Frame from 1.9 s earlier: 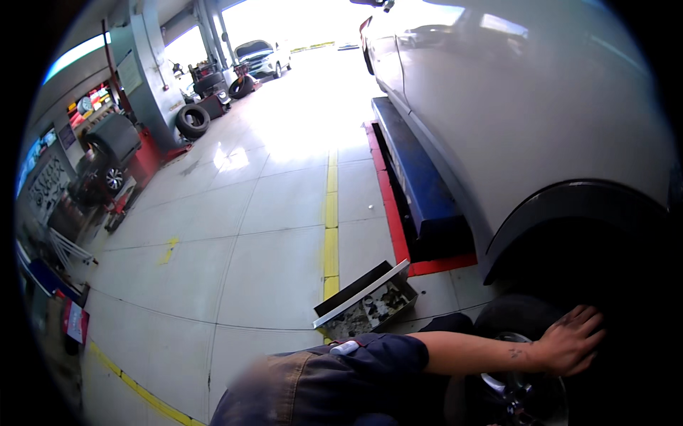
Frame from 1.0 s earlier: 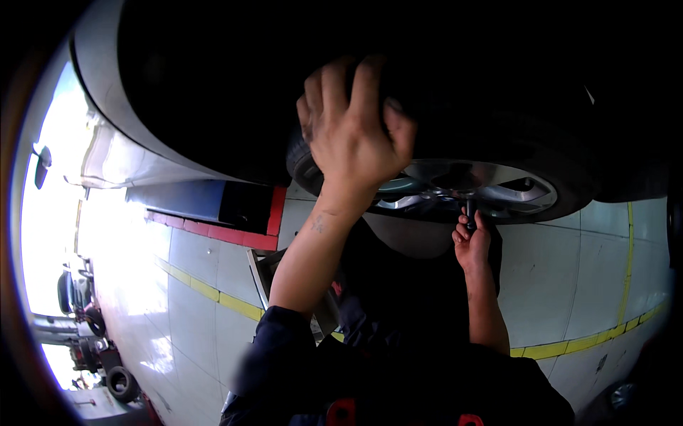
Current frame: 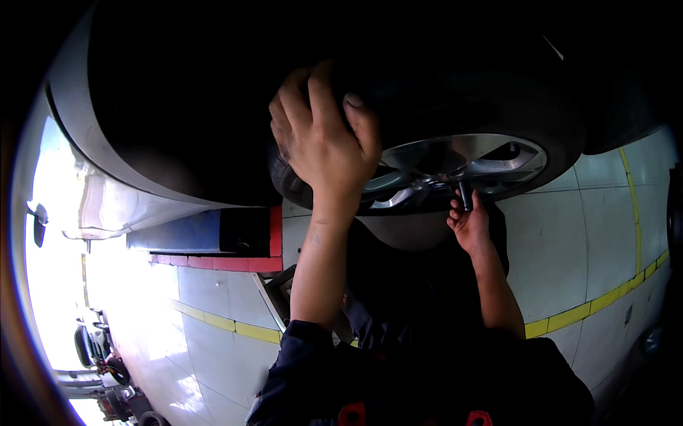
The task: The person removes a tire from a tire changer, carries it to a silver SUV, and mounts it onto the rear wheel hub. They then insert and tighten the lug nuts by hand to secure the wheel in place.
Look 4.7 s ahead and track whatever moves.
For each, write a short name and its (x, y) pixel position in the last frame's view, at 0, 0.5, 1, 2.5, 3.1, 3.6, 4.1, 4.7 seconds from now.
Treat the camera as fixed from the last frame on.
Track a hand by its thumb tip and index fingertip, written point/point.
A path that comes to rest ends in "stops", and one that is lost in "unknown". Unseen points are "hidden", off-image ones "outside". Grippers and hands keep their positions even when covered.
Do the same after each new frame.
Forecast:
left hand: (354, 99)/(330, 65) (346, 107)/(314, 77) (323, 109)/(309, 78) (342, 101)/(319, 71) (335, 105)/(315, 76) stops

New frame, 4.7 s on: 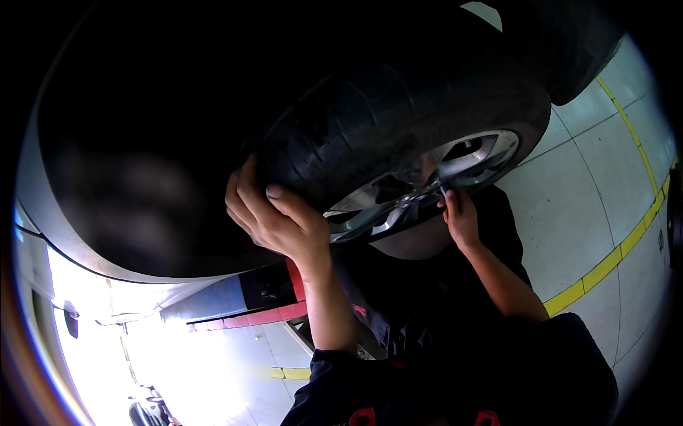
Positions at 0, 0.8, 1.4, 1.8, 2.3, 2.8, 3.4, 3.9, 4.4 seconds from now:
left hand: (269, 185)/(251, 159) (264, 190)/(248, 155) (255, 192)/(241, 160) (251, 195)/(226, 165) (254, 196)/(237, 164) (354, 230)/(324, 214) (436, 219)/(415, 206) (439, 227)/(416, 213) (436, 224)/(419, 217)
right hand: (451, 190)/(444, 193) (447, 191)/(439, 194) (439, 201)/(443, 190) (474, 192)/(473, 184) (444, 200)/(448, 189) (498, 183)/(484, 183) (494, 210)/(488, 207) (484, 219)/(478, 218) (439, 217)/(440, 212)

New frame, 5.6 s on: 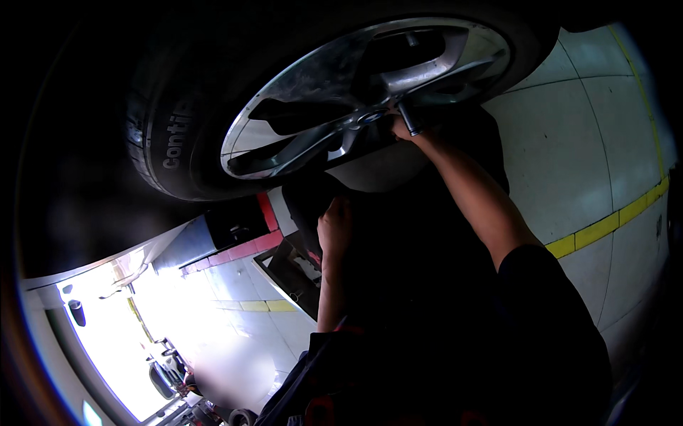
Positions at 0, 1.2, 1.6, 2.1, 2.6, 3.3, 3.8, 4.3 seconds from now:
black lug socket with silver tip: (409, 118) (409, 118) (409, 118) (409, 118) (413, 120) (419, 103) (419, 110) (412, 115)
left hand: (346, 200)/(347, 196) (351, 197)/(351, 195) (349, 194)/(348, 193) (349, 190)/(348, 191) (353, 199)/(352, 194) (347, 282)/(340, 285) (349, 283)/(346, 285) (335, 278)/(327, 276)
right hand: (386, 120)/(385, 104) (388, 122)/(386, 124) (387, 122)/(384, 121) (411, 128)/(413, 125) (424, 107)/(408, 110) (425, 84)/(426, 93) (422, 89)/(418, 92) (413, 90)/(410, 98)

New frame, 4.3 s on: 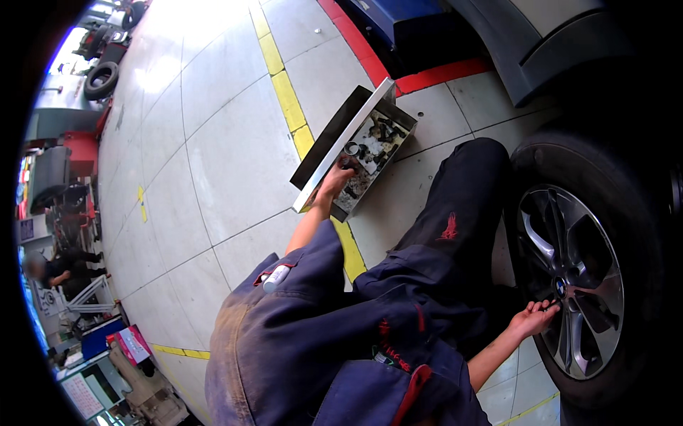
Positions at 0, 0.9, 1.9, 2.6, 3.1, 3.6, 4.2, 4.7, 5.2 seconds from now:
black lug socket with silver tip: (550, 306) (551, 307) (551, 306) (538, 299) (504, 343) (509, 336) (503, 343) (494, 339) (512, 360)
dark lug bolt: hidden hidden hidden (409, 168) (488, 316) (511, 308) hidden hidden (492, 274)
left hand: (354, 172)/(352, 160) (355, 180)/(344, 180) (388, 132)/(385, 135) (410, 177)/(415, 167) (497, 317)/(506, 317) (524, 304)/(539, 292) (492, 314)/(504, 312) (494, 335)/(506, 332) (490, 286)/(500, 277)
right hand: (561, 305)/(554, 297) (558, 310)/(552, 298) (557, 306)/(542, 310) (538, 294)/(526, 298) (499, 353)/(505, 334) (509, 350)/(501, 333) (498, 354)/(500, 338) (485, 348)/(494, 335) (505, 375)/(510, 348)

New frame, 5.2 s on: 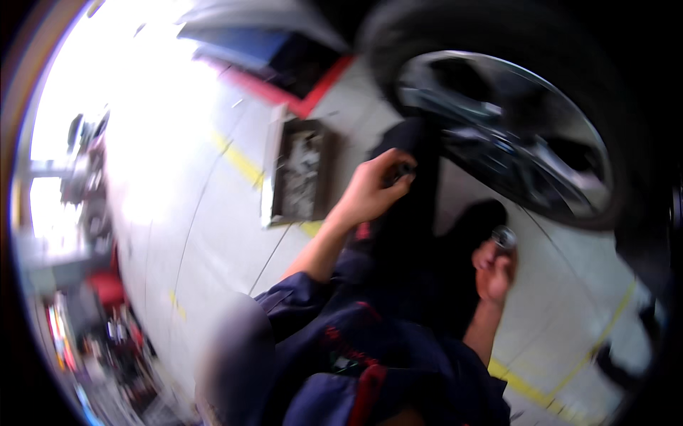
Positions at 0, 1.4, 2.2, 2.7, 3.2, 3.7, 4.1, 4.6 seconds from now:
black lug socket with silver tip: (503, 243) (478, 218) (398, 190) (406, 201) (418, 205) (405, 205) (413, 195) (412, 197)
dark lug bolt: (399, 173) hidden (337, 155) (372, 191) (382, 192) (387, 182) (390, 175) (394, 165)
left hand: (406, 184)/(410, 170) (307, 180)/(306, 184) (341, 164)/(337, 145) (380, 203)/(391, 182) (388, 203)/(397, 184) (386, 195)/(393, 188) (394, 180)/(398, 183) (405, 163)/(410, 165)
right hand: (507, 263)/(496, 234) (478, 234)/(472, 241) (402, 198)/(407, 187) (407, 209)/(418, 195) (422, 210)/(424, 204) (413, 218)/(416, 207) (412, 208)/(420, 188) (427, 206)/(411, 202)

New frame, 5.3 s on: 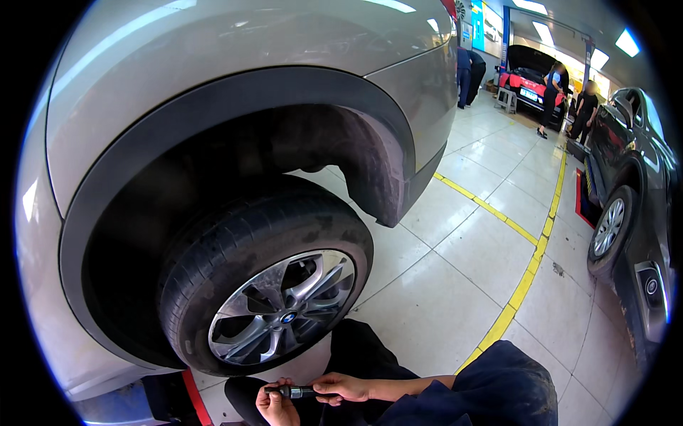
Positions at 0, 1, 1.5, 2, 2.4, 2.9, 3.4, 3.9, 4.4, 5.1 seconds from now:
black lug socket with silver tip: (303, 392) (303, 389) (297, 396) (283, 388) (280, 356) (298, 340) (286, 325) (292, 319) (282, 326) (269, 332)
dark lug bolt: (273, 391) (272, 387) (269, 392) (264, 361) (261, 341) (278, 325) (274, 310) hidden hidden hidden
left hand: (273, 386)/(276, 383) (270, 388)/(274, 385) (265, 394)/(273, 390) (260, 372)/(268, 368) (267, 345)/(276, 346) (178, 320)/(173, 311) (170, 238)/(170, 229) (181, 235)/(180, 228) (173, 251)/(170, 247) (165, 256)/(163, 249)
right hand: (314, 386)/(310, 395) (309, 396)/(301, 380) (303, 399)/(295, 395) (295, 384)/(297, 398) (285, 363)/(280, 360) (305, 342)/(296, 340) (287, 335)/(288, 332) (292, 326)/(292, 321) (277, 328)/(283, 326) (274, 326)/(267, 337)

